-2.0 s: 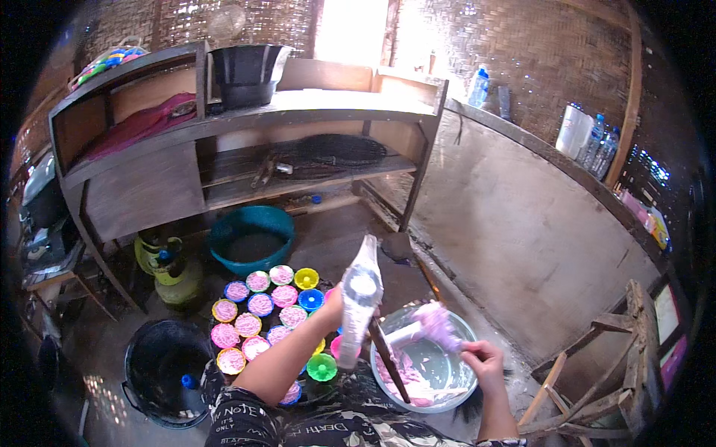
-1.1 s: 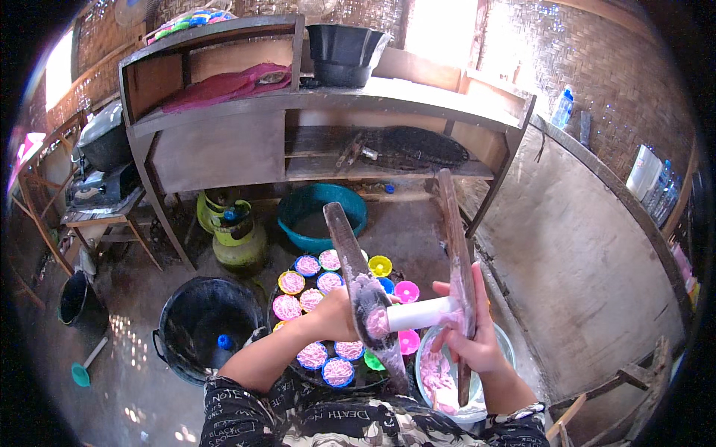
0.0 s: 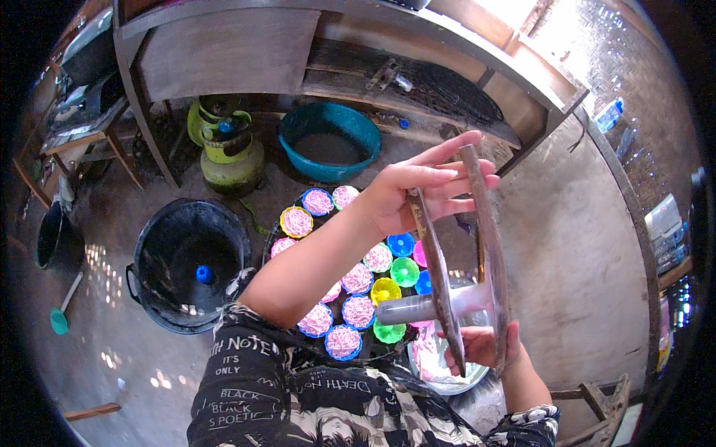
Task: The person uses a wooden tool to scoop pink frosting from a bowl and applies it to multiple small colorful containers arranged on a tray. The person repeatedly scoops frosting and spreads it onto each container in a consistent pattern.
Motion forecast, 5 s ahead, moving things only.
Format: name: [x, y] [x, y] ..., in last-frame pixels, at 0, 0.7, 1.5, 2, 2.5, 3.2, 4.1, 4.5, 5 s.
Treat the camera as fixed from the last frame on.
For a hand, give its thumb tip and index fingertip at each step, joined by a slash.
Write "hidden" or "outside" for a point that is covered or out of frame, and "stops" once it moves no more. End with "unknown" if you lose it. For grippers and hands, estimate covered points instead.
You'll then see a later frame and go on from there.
wooden press handle with metal barrel: [439, 293] [408, 268] [407, 271] [457, 246] [382, 255] [274, 265] [280, 273] [289, 198] [425, 247]
wooden press handle with white plunger: [493, 274] [435, 264] [431, 272] [477, 241] [289, 235] [246, 241] [248, 240] [324, 232] [445, 243]
left hand: [441, 153]/[470, 135] [351, 143]/[395, 155] [354, 156]/[389, 173] [424, 224]/[433, 213] [323, 262]/[318, 233] [289, 265]/[276, 235] [284, 246]/[273, 224] [336, 258]/[329, 228] [381, 127]/[422, 131]
right hand: [523, 320]/[439, 337] [468, 301]/[438, 319] [456, 311]/[450, 327] [499, 298]/[462, 308] [405, 302]/[399, 275] [402, 295]/[398, 290] [398, 299]/[388, 280] [401, 303]/[396, 278] [479, 285]/[449, 305]

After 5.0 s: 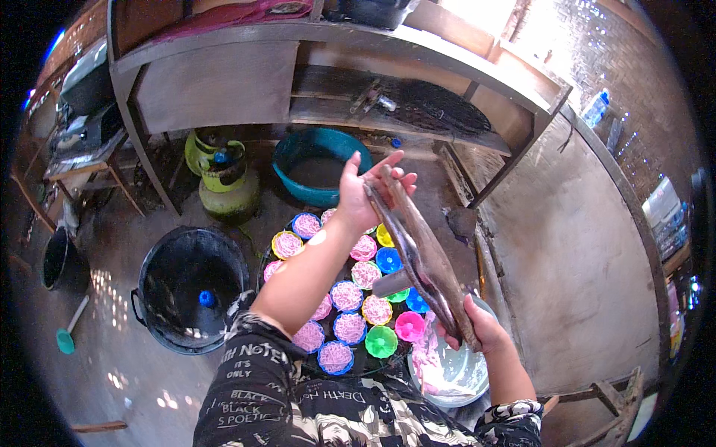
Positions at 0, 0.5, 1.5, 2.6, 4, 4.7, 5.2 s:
wooden press handle with metal barrel: [411, 263] [407, 272] [415, 252] [404, 113] [394, 352] [199, 151] [179, 128]
wooden press handle with white plunger: [430, 257] [427, 271] [435, 254] [436, 132] [536, 372] [262, 232] [232, 220]
wooden spatula coated in pink dough: [427, 377] [427, 377] [427, 377] hidden hidden [458, 363] [430, 355]
left hand: [360, 151]/[400, 150] [358, 177]/[385, 177] [402, 241]/[396, 259] [380, 159]/[362, 101] [391, 381]/[426, 329] [165, 242]/[167, 209] [154, 233]/[125, 189]
right hand: [469, 296]/[442, 318] [461, 295]/[451, 322] [463, 297]/[450, 309] [471, 198]/[441, 207] [566, 395]/[595, 372] [428, 377]/[424, 376] [405, 355]/[404, 358]

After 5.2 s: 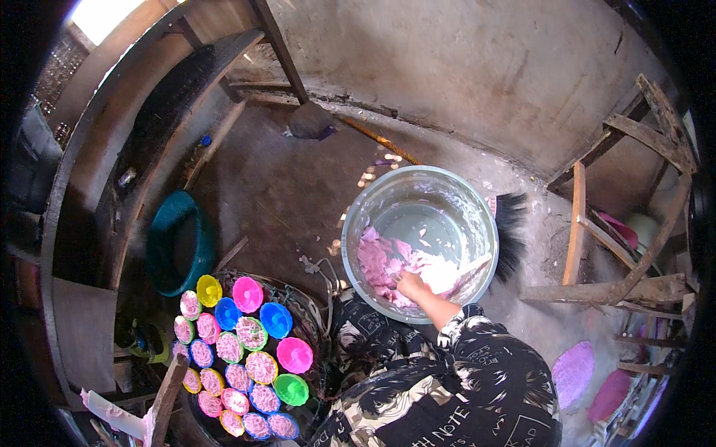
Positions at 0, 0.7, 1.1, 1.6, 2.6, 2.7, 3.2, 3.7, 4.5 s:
wooden press handle with metal barrel: [103, 434] [112, 444] outside outside [337, 317] [332, 305] [371, 284] [326, 231] [345, 260]
wooden press handle with white plunger: [159, 416] [181, 421] [189, 428] [222, 434] [309, 319] [307, 310] [364, 324] [389, 273] [393, 322]
wooden spatula coated in pink dough: [401, 279] [398, 278] [398, 272] [423, 268] [423, 318] [434, 305] [449, 237] [451, 241] [425, 253]
left hand: outside outside outside outside [339, 323]/[317, 295] [333, 311]/[315, 284] [367, 286]/[350, 266] [323, 225]/[327, 216] [343, 259]/[334, 248]
right hand: [397, 280]/[400, 280] [395, 290]/[399, 289] [392, 281]/[396, 282] [431, 280]/[430, 279] [383, 418]/[362, 423] [447, 395]/[424, 389] [441, 327]/[440, 318] [457, 280]/[459, 278] [432, 295]/[441, 279]

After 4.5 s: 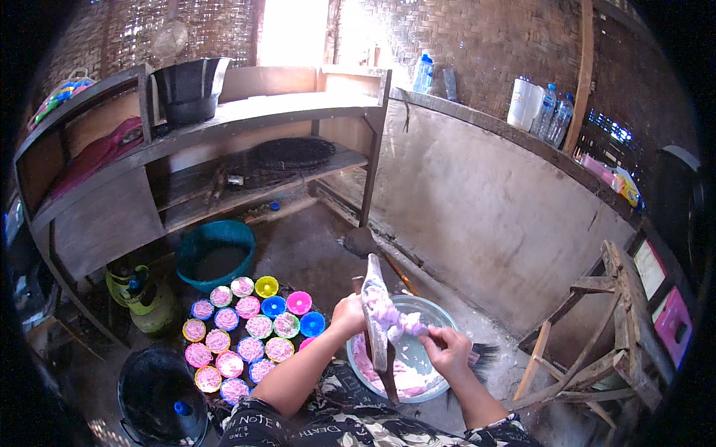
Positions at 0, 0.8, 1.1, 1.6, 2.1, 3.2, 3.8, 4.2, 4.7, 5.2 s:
wooden press handle with metal barrel: [376, 311] [250, 248] [248, 313] [267, 312] [288, 301] [281, 297] [276, 308] [274, 272] [268, 284] [270, 287]
wooden press handle with white plunger: [386, 363] [324, 308] [338, 306] [298, 278] [305, 284] [303, 284] [298, 299] [287, 257] [281, 271] [286, 279]
wooden spatula coated in pink dough: [421, 329] [392, 371] [382, 385] stops
left hand: [378, 306]/[371, 304] [291, 276]/[285, 257] [273, 330]/[273, 272] [280, 328]/[276, 307] [300, 320]/[294, 294] [212, 242]/[230, 247] [208, 247]/[226, 257] [193, 208]/[219, 191] [196, 235]/[214, 228] [203, 239]/[218, 239]
right hand: [423, 339]/[431, 331] [404, 356]/[398, 341] [383, 316]/[314, 320] [318, 349]/[305, 278] [337, 337]/[311, 308] [351, 304]/[351, 320] [344, 324]/[347, 332] [338, 269]/[332, 300] [313, 273]/[323, 303] [315, 282]/[330, 306]

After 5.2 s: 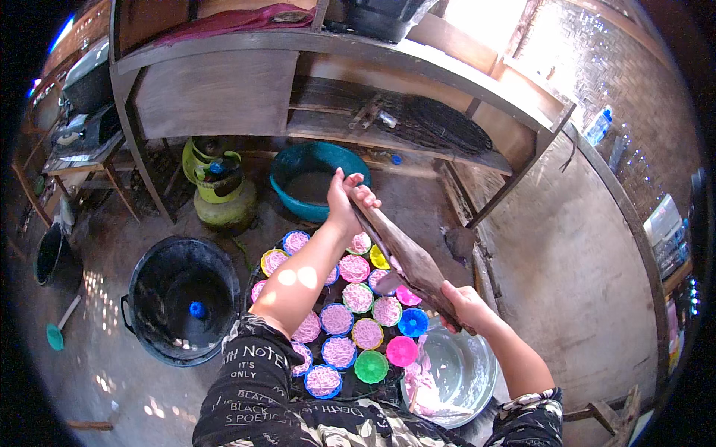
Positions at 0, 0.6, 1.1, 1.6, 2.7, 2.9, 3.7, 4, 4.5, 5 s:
wooden press handle with metal barrel: [393, 261] [394, 256] [457, 282] [384, 354] [128, 232] [138, 221] [191, 225] [326, 294] [453, 347] [459, 338]
wooden press handle with white plunger: [416, 264] [416, 258] [489, 270] [553, 418] [237, 272] [228, 263] [294, 316] [403, 360] [451, 329] [430, 359]
wooden spatula coated in pink dough: [413, 396] [413, 396] [413, 396] [413, 396] [427, 388] [423, 396] [415, 380] [479, 369] [527, 380] [555, 399]
left hand: [339, 167]/[358, 177] [336, 154]/[377, 161] [440, 290]/[439, 276] [370, 374]/[372, 351] [115, 282]/[136, 254] [116, 273]/[124, 236] [153, 288]/[203, 255] [368, 318]/[363, 293] [456, 358]/[462, 337] [456, 343]/[452, 327]
right hand: [442, 283]/[438, 312] [446, 287]/[435, 310] [497, 260]/[526, 220] [570, 396]/[602, 345] [419, 394]/[421, 393] [417, 401]/[417, 402] [410, 379]/[408, 385] [477, 384]/[470, 386] [529, 385]/[528, 367] [531, 389]/[539, 381]

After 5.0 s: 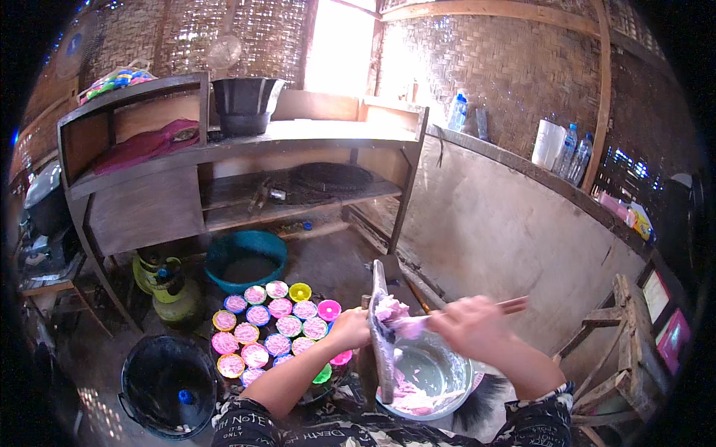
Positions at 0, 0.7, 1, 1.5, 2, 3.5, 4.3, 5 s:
wooden press handle with metal barrel: [381, 326] [388, 327] [384, 328] [403, 307] [385, 313] [186, 297] [283, 336] [249, 373]
wooden press handle with white plunger: [367, 352] [376, 360] [370, 360] [409, 355] [394, 367] [282, 361] [338, 293] [277, 369]
wooden spatula coated in pink dough: [453, 318] [451, 308] [444, 314] [437, 329] [427, 342] [411, 405] stops
left hand: [379, 330]/[372, 322] [387, 334]/[382, 324] [384, 334]/[381, 325] [401, 314]/[399, 309] [385, 315]/[382, 312] [206, 317]/[204, 300] [298, 356]/[295, 335] [285, 390]/[279, 364]
right hand: [443, 328]/[443, 317] [439, 318]/[453, 310] [420, 330]/[421, 321] [440, 336]/[442, 337] [434, 347]/[440, 340] [396, 366]/[374, 370] [341, 359]/[349, 284] [337, 371]/[328, 327]

